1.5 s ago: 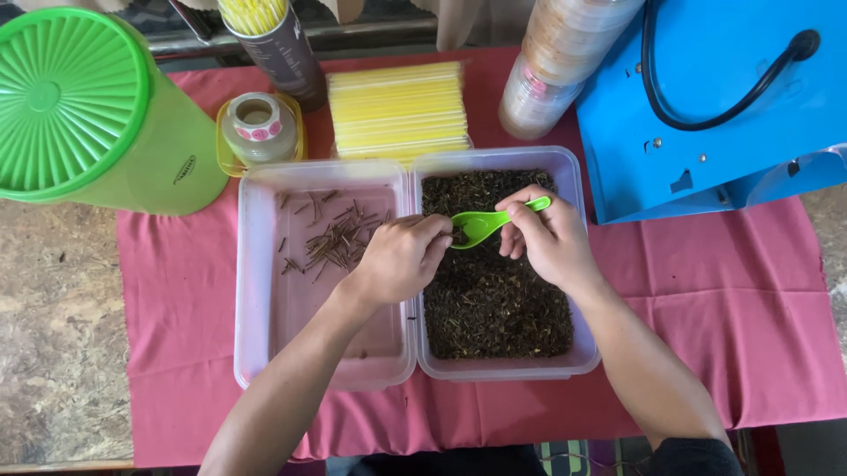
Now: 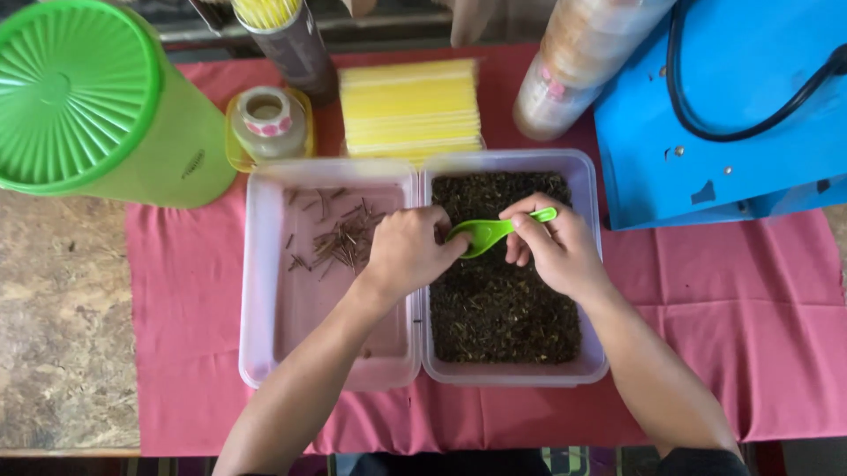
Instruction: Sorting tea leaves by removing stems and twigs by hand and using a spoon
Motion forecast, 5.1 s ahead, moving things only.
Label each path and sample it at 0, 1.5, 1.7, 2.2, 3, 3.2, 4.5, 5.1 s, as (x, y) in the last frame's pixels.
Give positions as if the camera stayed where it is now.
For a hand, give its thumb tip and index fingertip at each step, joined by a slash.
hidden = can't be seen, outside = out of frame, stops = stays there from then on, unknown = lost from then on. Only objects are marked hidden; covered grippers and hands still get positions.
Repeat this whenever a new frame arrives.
green plastic spoon: (496, 230) (510, 206) (499, 198) (525, 204) (517, 230) (512, 230) (513, 237) (517, 226)
left hand: (467, 235)/(442, 236) (440, 228)/(449, 204) (441, 231)/(449, 199) (447, 225)/(452, 230) (450, 227)/(457, 223) stops
right hand: (516, 219)/(503, 217) (522, 212)/(511, 203) (520, 214)/(503, 200) (539, 212)/(532, 207) (529, 224)/(529, 242) (526, 225)/(519, 238) (525, 231)/(523, 247) (533, 216)/(523, 227)

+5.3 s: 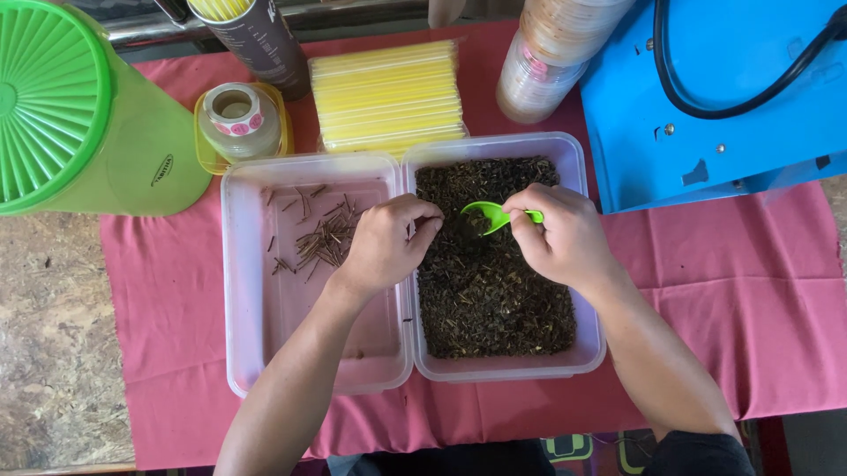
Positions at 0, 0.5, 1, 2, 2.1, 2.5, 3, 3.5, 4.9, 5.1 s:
green plastic spoon: (500, 216) (515, 212) (524, 213) (518, 222) (520, 217) (521, 230) (519, 215) (500, 217) (489, 227) (491, 220)
thin brown tea stem: hidden hidden hidden hidden hidden hidden (497, 230) (467, 230) hidden hidden
left hand: (434, 221)/(441, 215) (435, 221)/(441, 216) (434, 221)/(440, 218) (434, 223)/(440, 220) (434, 223)/(440, 220) (434, 222)/(440, 219) (433, 224)/(440, 220) (434, 222)/(441, 223) (458, 243)/(454, 244) (459, 236)/(455, 236)
right hand: (516, 205)/(508, 218) (542, 217)/(530, 225) (549, 211)/(551, 225) (536, 211)/(550, 234) (538, 212)/(548, 230) (537, 218)/(548, 236) (541, 203)/(530, 212) (530, 205)/(514, 206) (508, 213)/(494, 221) (512, 206)/(498, 213)

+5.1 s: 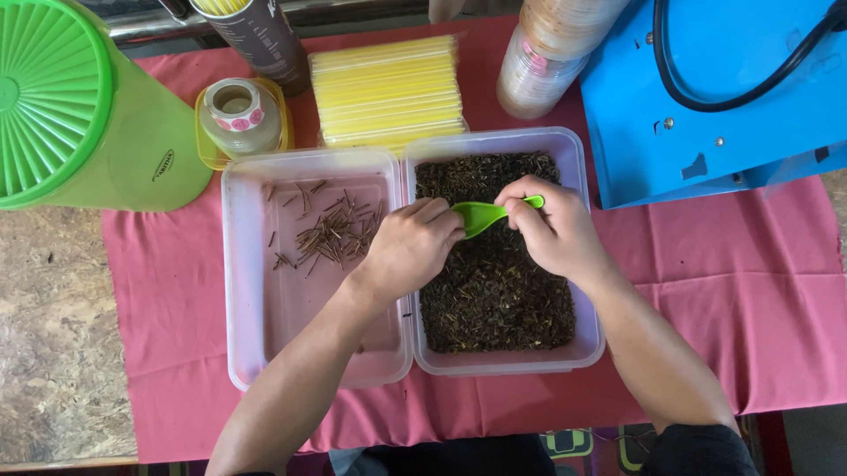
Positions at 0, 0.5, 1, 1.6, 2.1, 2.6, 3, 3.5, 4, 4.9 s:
green plastic spoon: (491, 214) (500, 210) (502, 220) (505, 222) (503, 218) (509, 220) (507, 218) (512, 211) (520, 203) (510, 224)
left hand: (459, 231)/(456, 230) (447, 202)/(454, 206) (452, 217)/(448, 205) (456, 235)/(454, 230) (447, 216)/(454, 203) (448, 218)/(458, 211) (452, 220)/(461, 217) (442, 212)/(452, 206) (431, 200)/(443, 198) (429, 198)/(450, 184)
right hand: (512, 200)/(498, 207) (521, 197)/(510, 210) (523, 206)/(515, 217) (528, 206)/(517, 221) (529, 203)/(517, 213) (534, 202)/(521, 215) (533, 203)/(521, 213) (541, 196)/(527, 201) (541, 198)/(541, 217) (522, 210)/(533, 230)

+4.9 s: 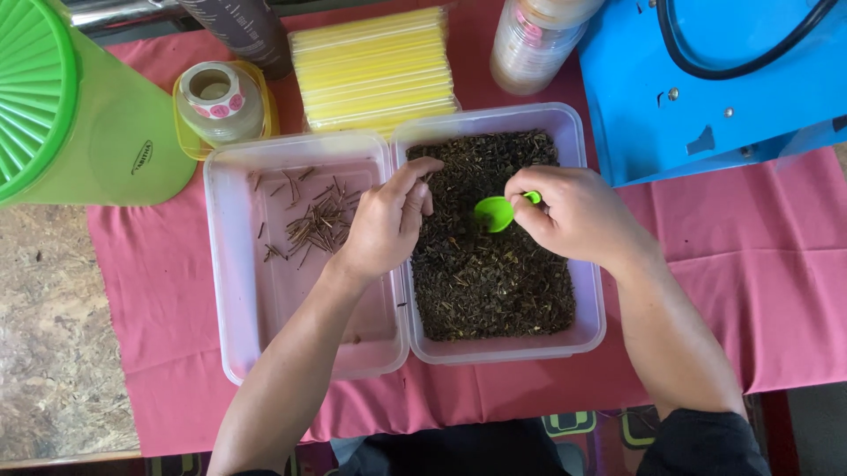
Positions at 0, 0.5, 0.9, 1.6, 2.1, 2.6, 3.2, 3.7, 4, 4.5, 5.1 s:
green plastic spoon: (503, 209) (497, 213) (503, 202) (477, 226) (503, 205) (496, 203) (458, 219) (490, 156) (478, 176) (501, 195) (516, 192)
left hand: (417, 184)/(439, 168) (415, 180)/(424, 167) (421, 179)/(432, 177) (415, 174)/(421, 144) (402, 178)/(430, 174) (391, 176)/(409, 157) (287, 214)/(305, 200) (417, 222)/(410, 208) (409, 211)/(404, 200) (411, 210)/(409, 205) (414, 205)/(415, 200)
right hand: (515, 193)/(526, 215) (512, 191)/(509, 209) (522, 192)/(513, 205) (494, 208)/(496, 231) (520, 186)/(518, 200) (520, 188)/(510, 191) (489, 205)/(474, 209) (505, 181)/(495, 157) (489, 193)/(476, 182) (508, 185)/(510, 203) (535, 188)/(525, 193)

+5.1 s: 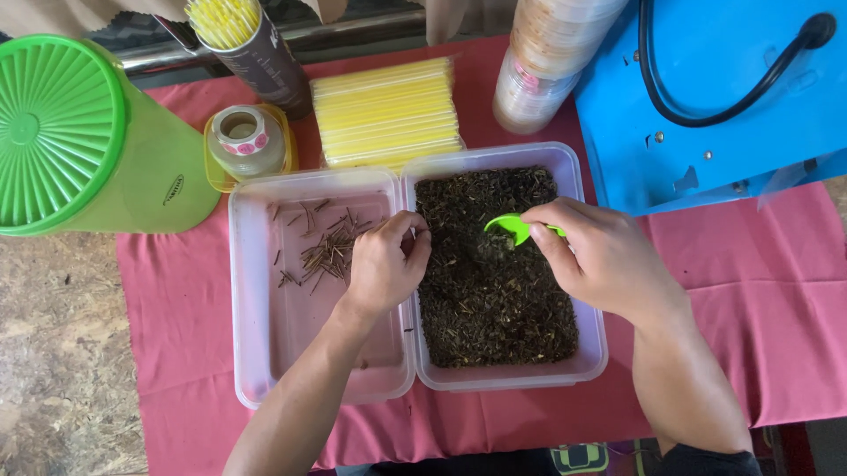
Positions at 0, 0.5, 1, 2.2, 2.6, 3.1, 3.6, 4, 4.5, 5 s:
green plastic spoon: (519, 226) (502, 232) (471, 246) (513, 222) (522, 221) (501, 246) (535, 227) (502, 242) (518, 204) (506, 230)
left hand: (423, 237)/(425, 232) (427, 255)/(435, 243) (429, 264)/(432, 254) (432, 226)/(436, 221) (438, 238)/(444, 235) (441, 241)/(446, 235) (439, 235)/(445, 231) (431, 230)/(437, 225) stops
right hand: (536, 223)/(527, 228) (518, 224)/(511, 230) (484, 237)/(473, 236) (531, 213)/(518, 214) (542, 211)/(525, 214) (519, 243)/(509, 252) (543, 221)/(547, 229) (500, 239)/(496, 252) (532, 208)/(517, 199) (495, 231)/(495, 248)

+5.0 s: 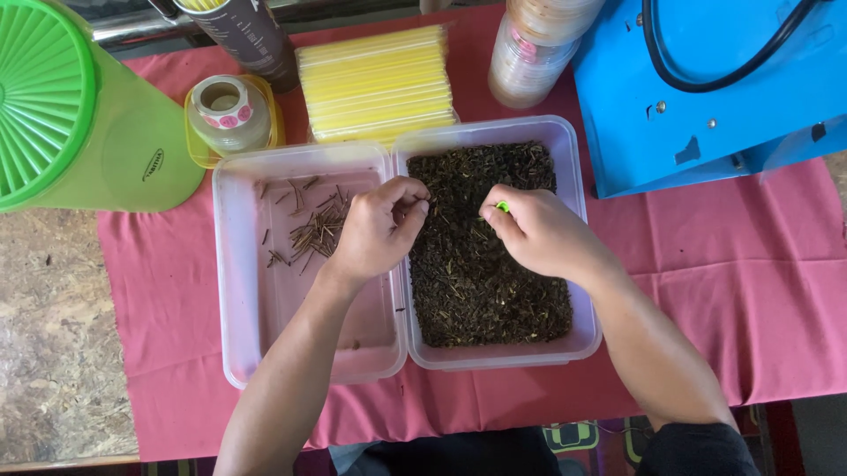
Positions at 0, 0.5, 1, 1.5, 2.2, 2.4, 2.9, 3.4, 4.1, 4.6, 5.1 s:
green plastic spoon: (502, 208) (515, 200) (529, 209) (500, 229) (503, 226) (504, 215) (491, 205) (482, 208) (487, 202) (482, 201) (476, 205)
thin brown tea stem: hidden hidden hidden hidden hidden (473, 239) (457, 224) (456, 225) hidden hidden hidden
left hand: (421, 205)/(427, 199) (424, 209)/(428, 204) (425, 211)/(431, 206) (427, 212)/(433, 207) (428, 214)/(433, 207) (427, 212)/(435, 206) (441, 220)/(453, 219) (445, 226)/(446, 229) (446, 215)/(444, 215) (382, 197)/(384, 206) (302, 212)/(299, 223)
right hand: (490, 208)/(490, 226) (525, 190)/(518, 206) (542, 191)/(550, 213) (512, 218)/(533, 246) (515, 204)/(521, 225) (526, 189)/(521, 210) (514, 178)/(505, 189) (503, 185)/(493, 198) (511, 178)/(501, 187) (510, 182)/(500, 186) (506, 187)/(495, 191)

